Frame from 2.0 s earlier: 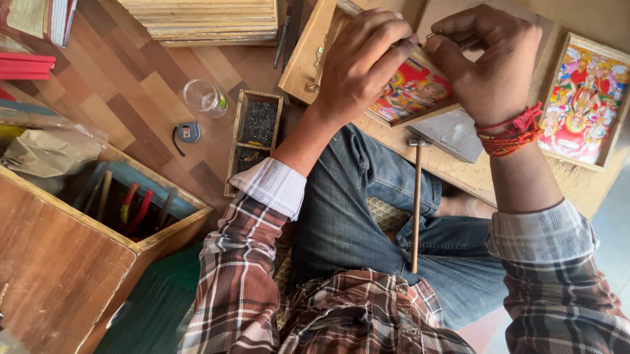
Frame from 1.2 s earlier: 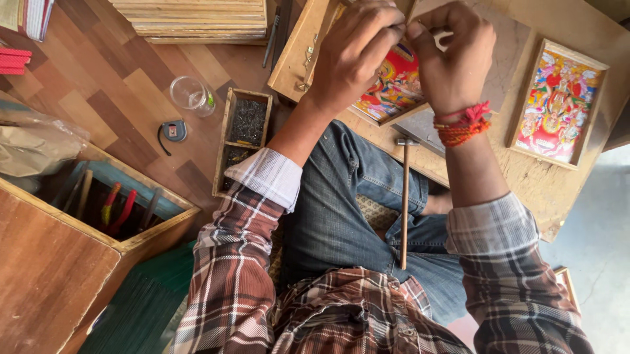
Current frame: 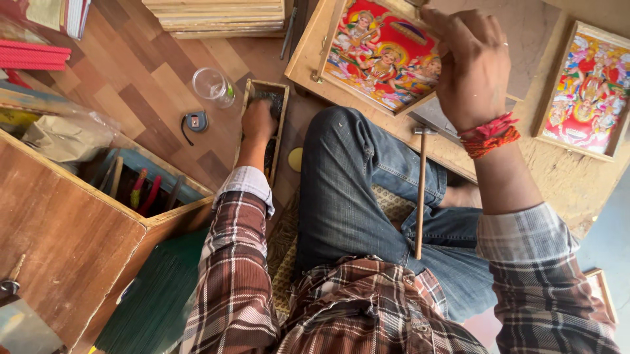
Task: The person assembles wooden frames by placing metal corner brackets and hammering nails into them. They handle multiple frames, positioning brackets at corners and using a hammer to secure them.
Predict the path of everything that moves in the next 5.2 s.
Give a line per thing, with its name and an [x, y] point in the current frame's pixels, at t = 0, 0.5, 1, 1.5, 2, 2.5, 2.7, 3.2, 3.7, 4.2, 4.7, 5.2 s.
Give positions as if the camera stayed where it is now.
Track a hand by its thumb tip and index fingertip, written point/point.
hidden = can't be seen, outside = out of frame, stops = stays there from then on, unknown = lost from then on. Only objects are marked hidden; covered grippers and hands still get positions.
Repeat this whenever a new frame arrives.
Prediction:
small wooden-handled hammer: [421, 189] [421, 189] [421, 189] [421, 189] [421, 189] [421, 189] [421, 189] [421, 189] [471, 157] [466, 145] [497, 152] [457, 154]
wooden-framed deity picture: [384, 55] [388, 54] [390, 58] [389, 60] [388, 60] [476, 16] [470, 41] [448, 74] [439, 84] [439, 81] [436, 83] [437, 75]
left hand: [273, 113]/[273, 104] [280, 118]/[277, 111] [281, 118]/[278, 112] [282, 118]/[278, 112] [282, 118]/[279, 113] [275, 108]/[275, 104] [276, 109]/[272, 108] [370, 89]/[371, 85] [429, 108]/[429, 102] [427, 107]/[425, 104] [414, 107]/[432, 89] [413, 104]/[428, 82]
right hand: [456, 49]/[436, 17] [437, 37]/[426, 12] [437, 32]/[436, 4] [419, 39]/[434, 18] [417, 38]/[431, 16] [542, 34]/[554, 20] [476, 90]/[482, 86] [438, 142]/[446, 128] [453, 206]/[468, 184] [453, 193]/[463, 172] [467, 188]/[474, 176] [432, 204]/[446, 180]

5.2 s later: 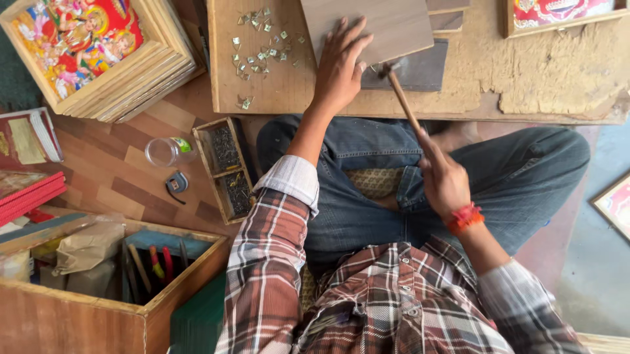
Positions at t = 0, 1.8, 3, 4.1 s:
small wooden-handled hammer: [408, 111] [385, 169] stops
wooden-framed deity picture: [369, 22] outside stops
wooden-framed deity picture: [77, 41] [143, 56] [266, 80] [270, 82]
small metal bracket: hidden hidden [324, 4] [282, 17]
left hand: [363, 62]/[364, 33] [147, 42]/[121, 35] [350, 100]/[336, 87] [244, 39]/[247, 28]
right hand: [421, 161]/[423, 132] [287, 98]/[276, 83] outside [288, 5]/outside

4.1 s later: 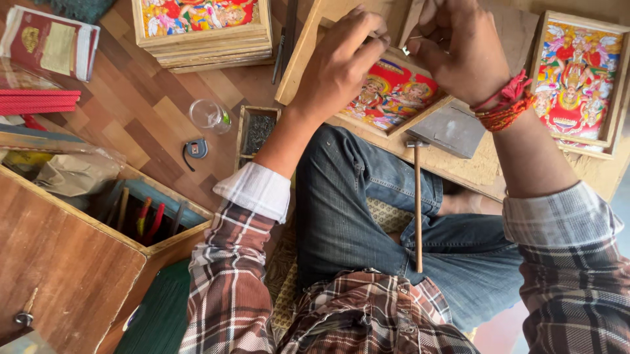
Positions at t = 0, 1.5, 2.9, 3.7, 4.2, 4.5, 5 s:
small wooden-handled hammer: [418, 203] [418, 203] [418, 203] [418, 203] [418, 203] [451, 180] [453, 155]
wooden-framed deity picture: [384, 90] [377, 90] [427, 57] [434, 79] [431, 91] [429, 92] [422, 96]
small metal bracket: [406, 49] hidden hidden hidden [421, 123] [421, 123] hidden
left hand: [368, 51]/[380, 45] [373, 52]/[390, 36] [269, 137]/[268, 122] [267, 139]/[269, 136] [295, 103]/[291, 101] [414, 111]/[415, 108] [420, 120]/[418, 115]
right hand: [415, 42]/[430, 30] [418, 65]/[409, 45] [500, 41]/[509, 30] [441, 126]/[447, 102] [407, 220]/[425, 191] [433, 232]/[454, 207] [453, 206]/[456, 182]

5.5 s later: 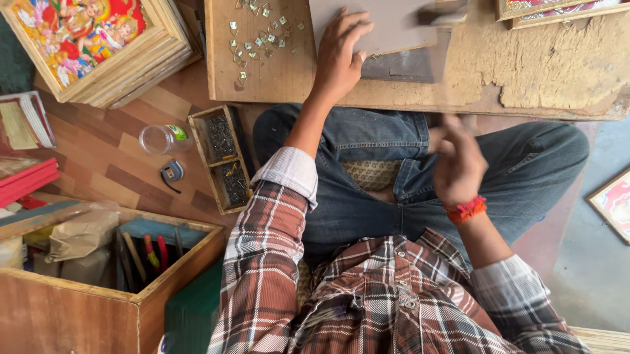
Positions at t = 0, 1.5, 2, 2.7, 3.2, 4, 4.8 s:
small wooden-handled hammer: [445, 79] [388, 156] stops
wooden-framed deity picture: [374, 18] outside outside stops
wooden-framed deity picture: [79, 32] [79, 32] [79, 32] [94, 53] [109, 29] [249, 81] [257, 74]
small metal bracket: hidden hidden hidden hidden hidden [290, 19] [278, 7]
left hand: [366, 52]/[372, 28] [401, 65]/[389, 6] [177, 55]/[151, 31] [150, 46]/[140, 34] [140, 40]/[119, 37] [322, 76]/[318, 64] [250, 31]/[244, 19]
right hand: [442, 139]/[443, 120] [447, 59]/[473, 36] [530, 24]/outside outside [299, 48]/[294, 38] [298, 9]/outside outside

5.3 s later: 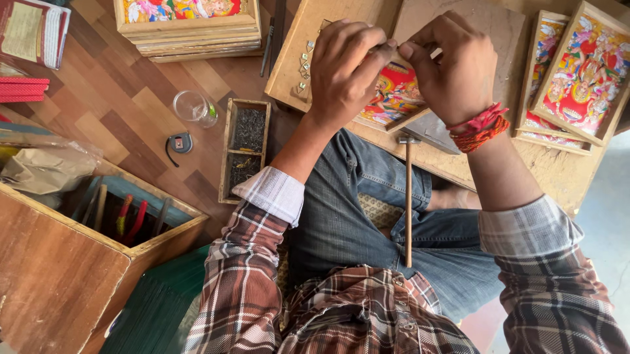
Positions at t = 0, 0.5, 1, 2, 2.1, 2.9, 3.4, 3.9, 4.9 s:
small wooden-handled hammer: [408, 198] [408, 198] [408, 198] [408, 198] [408, 198] [463, 159] [474, 152] [464, 151] [405, 202]
wooden-framed deity picture: [384, 88] [387, 90] [381, 80] [449, 77] [446, 76] [439, 94] [439, 93] [437, 86] [445, 76]
small metal bracket: [395, 45] hidden hidden hidden hidden hidden hidden [422, 124] [422, 124]
left hand: [383, 53]/[390, 44] [385, 43]/[391, 31] [255, 127]/[254, 114] [261, 106]/[257, 103] [284, 93]/[280, 88] [421, 117]/[419, 114] [422, 117]/[420, 113] [404, 109]/[424, 99] [383, 97]/[378, 64]
right hand: [407, 45]/[419, 47] [424, 74]/[411, 38] [428, 73]/[411, 39] [440, 129]/[437, 125] [442, 126]/[437, 122] [454, 211]/[467, 188] [458, 205]/[472, 184] [450, 203]/[464, 185] [412, 201]/[425, 181]

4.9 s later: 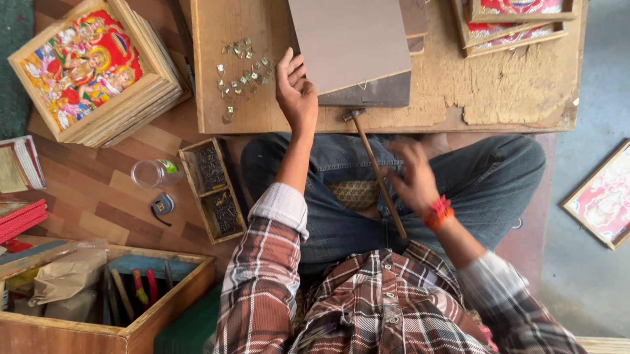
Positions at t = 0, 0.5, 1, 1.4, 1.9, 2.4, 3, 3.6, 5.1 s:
wooden-framed deity picture: [349, 34] [334, 20] outside outside hidden hidden [428, 2] stops
wooden-framed deity picture: [81, 69] [81, 69] [81, 69] [81, 69] [81, 69] [112, 99] [211, 74] [248, 105] [239, 103]
small metal bracket: hidden hidden hidden hidden hidden hidden [259, 13] [259, 50] hidden
left hand: [313, 79]/[291, 50] [387, 74]/[366, 42] [333, 70]/[317, 40] [194, 58]/[168, 37] [139, 108]/[112, 83] [164, 122]/[148, 107] [287, 78]/[271, 86] [245, 89]/[226, 76] [207, 93]/[186, 80]
right hand: [386, 166]/[389, 142] [383, 90]/[390, 58] [376, 86]/[393, 54] [449, 35]/[453, 24] [345, 86]/[339, 75] [235, 113]/[225, 114] [257, 5]/[264, 4] [266, 47]/[266, 44] [267, 67]/[241, 44]

